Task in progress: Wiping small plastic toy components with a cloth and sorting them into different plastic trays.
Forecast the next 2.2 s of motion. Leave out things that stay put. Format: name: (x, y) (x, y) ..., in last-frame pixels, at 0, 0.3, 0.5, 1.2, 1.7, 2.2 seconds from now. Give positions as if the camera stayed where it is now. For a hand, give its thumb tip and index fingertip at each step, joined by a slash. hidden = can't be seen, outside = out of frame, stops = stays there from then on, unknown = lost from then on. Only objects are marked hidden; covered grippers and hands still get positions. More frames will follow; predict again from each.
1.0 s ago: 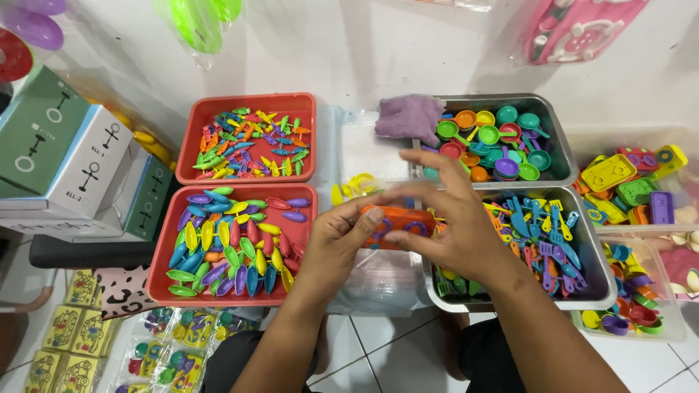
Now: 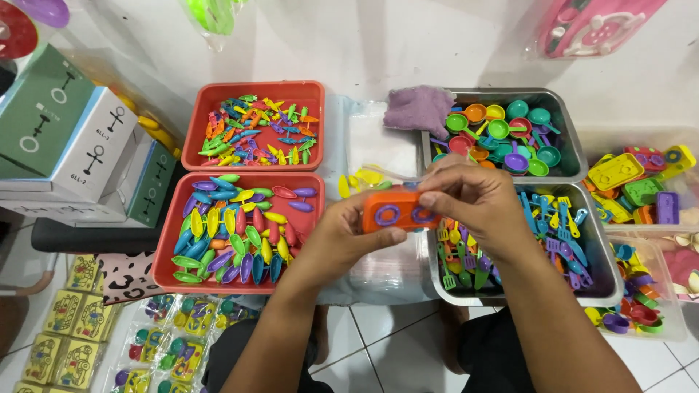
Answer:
orange toy stove with purple burners: (400, 212) (406, 214) (406, 212) (395, 205) (414, 216) (413, 222)
left hand: (405, 238)/(403, 194) (404, 238)/(408, 210) (406, 238)/(409, 212) (397, 233)/(396, 215) (402, 239)/(410, 228) (403, 239)/(413, 233)
right hand: (419, 204)/(421, 190) (431, 204)/(433, 194) (427, 203)/(430, 193) (423, 189)/(423, 179) (431, 201)/(428, 153) (423, 200)/(419, 191)

